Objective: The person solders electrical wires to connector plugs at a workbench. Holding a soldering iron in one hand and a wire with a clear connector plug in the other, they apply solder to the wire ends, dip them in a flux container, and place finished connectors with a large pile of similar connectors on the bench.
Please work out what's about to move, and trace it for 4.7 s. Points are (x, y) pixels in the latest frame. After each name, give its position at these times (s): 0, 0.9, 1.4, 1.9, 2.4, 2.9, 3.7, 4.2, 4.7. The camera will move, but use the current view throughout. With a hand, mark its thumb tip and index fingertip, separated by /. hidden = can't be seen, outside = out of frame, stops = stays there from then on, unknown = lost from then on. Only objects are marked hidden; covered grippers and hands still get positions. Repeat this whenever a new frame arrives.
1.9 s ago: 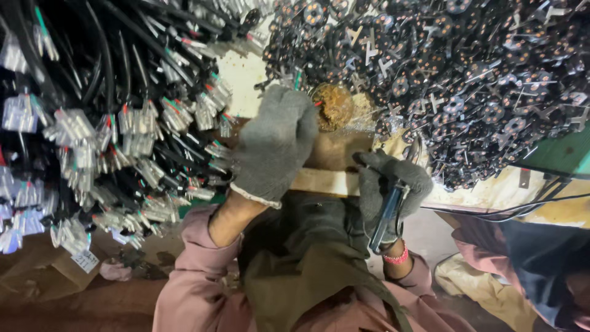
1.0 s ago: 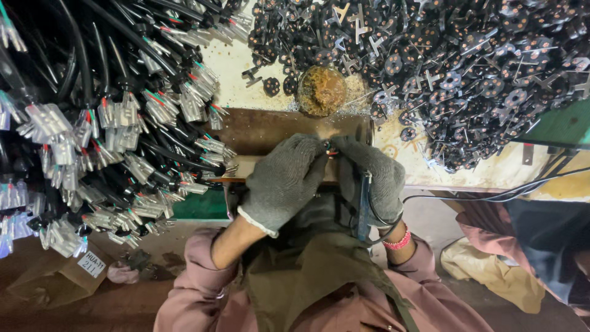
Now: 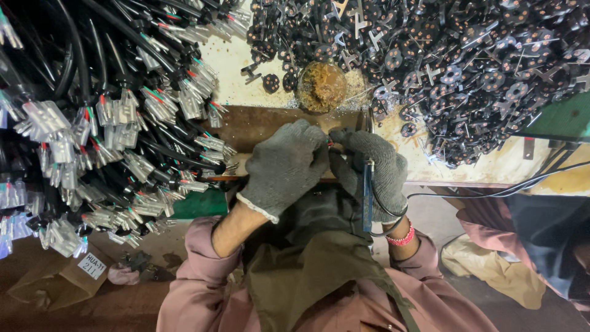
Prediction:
blue-handled soldering iron: (369, 173) (366, 198) (368, 193) (369, 191) (366, 191) (366, 191) (373, 183) (375, 166) (424, 191)
black cable with red and green wires: (321, 149) (316, 152) (317, 150) (318, 149) (318, 149) (318, 147) (302, 150) (303, 148) (300, 151)
round black contact disc: (331, 138) (329, 139) (330, 138) (331, 137) (331, 137) (329, 137) (315, 135) stops
left hand: (324, 147)/(317, 145) (330, 157)/(319, 149) (327, 155)/(327, 140) (327, 154)/(326, 138) (326, 156)/(322, 143) (327, 159)/(324, 145) (306, 147)/(302, 144) (308, 145)/(308, 140) (308, 139)/(300, 146)
right hand: (335, 160)/(337, 136) (341, 193)/(349, 173) (345, 192)/(353, 169) (345, 187)/(353, 168) (343, 184)/(350, 165) (341, 188)/(351, 168) (365, 180)/(353, 163) (356, 146)/(361, 133) (397, 168)/(407, 149)

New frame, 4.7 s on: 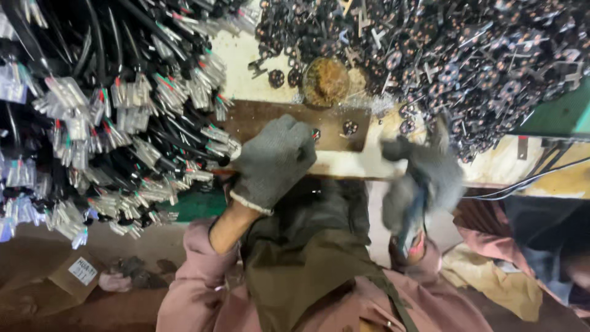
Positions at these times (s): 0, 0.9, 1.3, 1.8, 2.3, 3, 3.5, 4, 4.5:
blue-handled soldering iron: (424, 189) (403, 171) (423, 142) (394, 158) (411, 191) (399, 189) (390, 186) (389, 180) (398, 178)
black cable with red and green wires: (302, 149) (311, 178) hidden hidden hidden hidden hidden hidden hidden
black cable with red and green wires: hidden hidden hidden hidden (319, 164) (327, 177) (329, 178) (327, 180) (310, 157)
left hand: (311, 138)/(303, 144) (298, 195)/(301, 172) (403, 236)/(422, 199) (156, 135)/(127, 99) (319, 168)/(317, 165) (321, 187)/(323, 171) (326, 189)/(327, 174) (328, 182)/(326, 172) (319, 152)/(311, 145)
right hand: (397, 166)/(408, 148) (376, 155)/(380, 145) (375, 148)/(381, 142) (373, 136)/(388, 130) (378, 181)/(367, 170) (341, 174)/(355, 160) (344, 183)/(343, 171) (347, 180)/(369, 158) (352, 156)/(380, 136)

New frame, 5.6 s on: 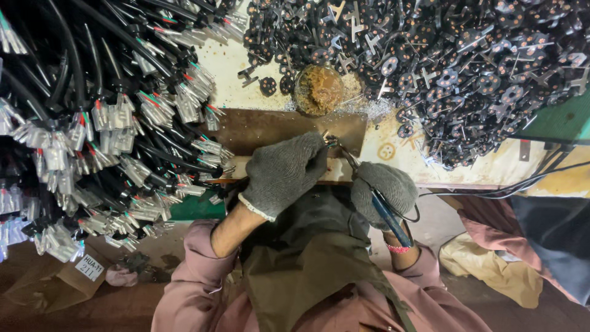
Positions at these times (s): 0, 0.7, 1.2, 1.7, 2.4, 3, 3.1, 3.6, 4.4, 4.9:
blue-handled soldering iron: (376, 196) (374, 192) (376, 191) (372, 192) (369, 193) (397, 191) (397, 200) (370, 195) (417, 225) (388, 182)
left hand: (323, 151)/(319, 148) (330, 162)/(324, 149) (328, 160)/(326, 145) (329, 161)/(323, 152) (329, 163)/(321, 150) (325, 161)/(320, 154) (326, 159)/(322, 154) (326, 163)/(320, 158) (331, 162)/(324, 156) (318, 157)/(319, 144)
right hand: (354, 191)/(361, 170) (354, 190)/(360, 170) (354, 186)/(360, 171) (350, 182)/(355, 174) (358, 183)/(356, 171) (365, 178)/(369, 162) (367, 179)/(373, 162) (354, 187)/(358, 171) (371, 183)/(394, 161) (354, 163)/(372, 150)

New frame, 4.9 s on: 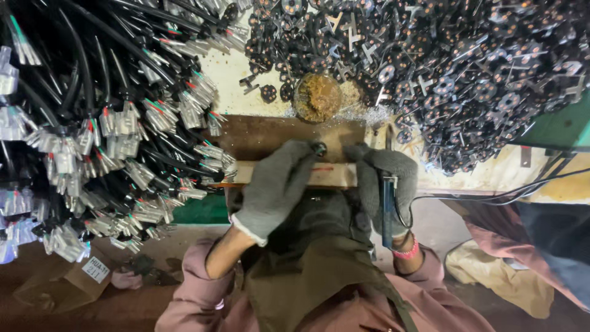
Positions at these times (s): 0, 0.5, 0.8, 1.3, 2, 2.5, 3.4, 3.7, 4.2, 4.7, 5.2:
blue-handled soldering iron: (387, 187) (382, 196) (387, 187) (390, 183) (371, 187) (369, 183) (383, 207) (366, 204) (369, 202) (370, 203) (365, 203)
black cable with red and green wires: (310, 168) (313, 168) (318, 164) (326, 164) (306, 164) (325, 156) (322, 161) (322, 161) (324, 163) stops
round black contact disc: (319, 148) (328, 150) (317, 139) (326, 145) (305, 143) (333, 146) (332, 149) (332, 148) hidden hidden hidden
left hand: (318, 163)/(319, 150) (320, 175)/(318, 155) (320, 171)/(320, 161) (330, 168)/(328, 159) (308, 167)/(306, 161) (322, 164)/(325, 156) (325, 158)/(322, 145) (329, 160)/(325, 149) (331, 166)/(329, 148) (332, 171)/(329, 150) (334, 170)/(330, 151)
right hand: (354, 168)/(371, 156) (343, 172)/(366, 168) (342, 178)/(377, 162) (348, 166)/(384, 154) (343, 174)/(355, 152) (341, 159)/(353, 147) (354, 183)/(365, 169) (346, 193)/(354, 180) stops

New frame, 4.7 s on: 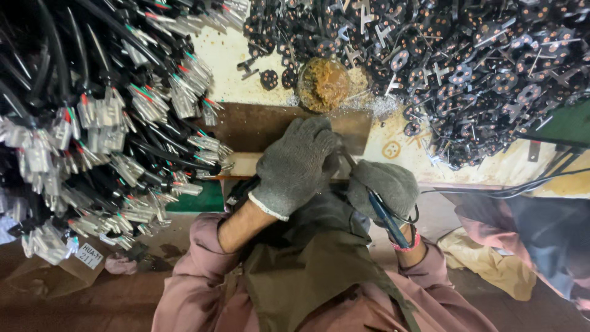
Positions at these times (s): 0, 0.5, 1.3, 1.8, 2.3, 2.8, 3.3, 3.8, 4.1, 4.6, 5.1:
blue-handled soldering iron: (372, 196) (367, 197) (371, 198) (391, 198) (401, 183) (388, 173) (378, 168) (387, 176) (389, 175) (403, 174) (398, 163)
black cable with red and green wires: (327, 157) (326, 157) (327, 157) (304, 149) (301, 147) (303, 146) (304, 147) (315, 154) (286, 164) hidden hidden
round black contact disc: hidden hidden hidden (315, 134) (312, 132) (313, 130) (314, 131) (326, 141) (324, 142) hidden hidden
left hand: (333, 162)/(331, 141) (336, 162)/(332, 141) (336, 166)/(335, 146) (307, 148)/(305, 138) (308, 143)/(305, 134) (305, 132)/(301, 134) (310, 141)/(305, 135) (324, 157)/(322, 145) (289, 171)/(284, 151) (388, 170)/(410, 128) (176, 96)/(162, 67)
right hand: (351, 192)/(360, 171) (348, 189)/(358, 172) (354, 191)/(360, 176) (355, 176)/(366, 175) (371, 145)/(382, 144) (345, 147)/(390, 130) (358, 150)/(356, 134) (375, 146)/(388, 139) (365, 144)/(388, 134) (370, 144)/(383, 136) (370, 141)/(400, 133)

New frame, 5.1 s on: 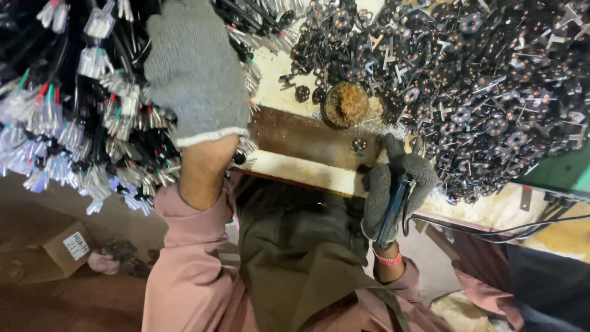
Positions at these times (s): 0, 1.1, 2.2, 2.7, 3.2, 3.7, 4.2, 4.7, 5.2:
blue-handled soldering iron: (403, 191) (394, 205) (392, 209) (385, 206) (373, 213) (391, 207) (382, 199) (392, 211) (381, 218)
black cable with red and green wires: hidden (333, 190) (329, 190) (324, 198) (331, 186) (335, 188) (317, 140) (324, 171) (328, 172)
round black contact disc: (359, 145) (359, 145) (359, 145) (359, 145) (359, 145) (359, 145) (356, 153) (346, 156) (347, 156)
left hand: (218, 104)/(214, 78) (328, 203)/(330, 197) (326, 196)/(327, 189) (324, 193)/(326, 193) (330, 194)/(332, 183) (336, 190)/(335, 186) (330, 140)/(320, 135) (335, 167)/(328, 166) (337, 170)/(330, 169)
right hand: (380, 168)/(408, 164) (361, 195)/(390, 183) (349, 199)/(355, 189) (347, 202)/(352, 189) (342, 195)/(353, 193) (356, 194)/(377, 185) (355, 169)/(372, 157) (356, 197)/(376, 178) (361, 203)/(369, 191)

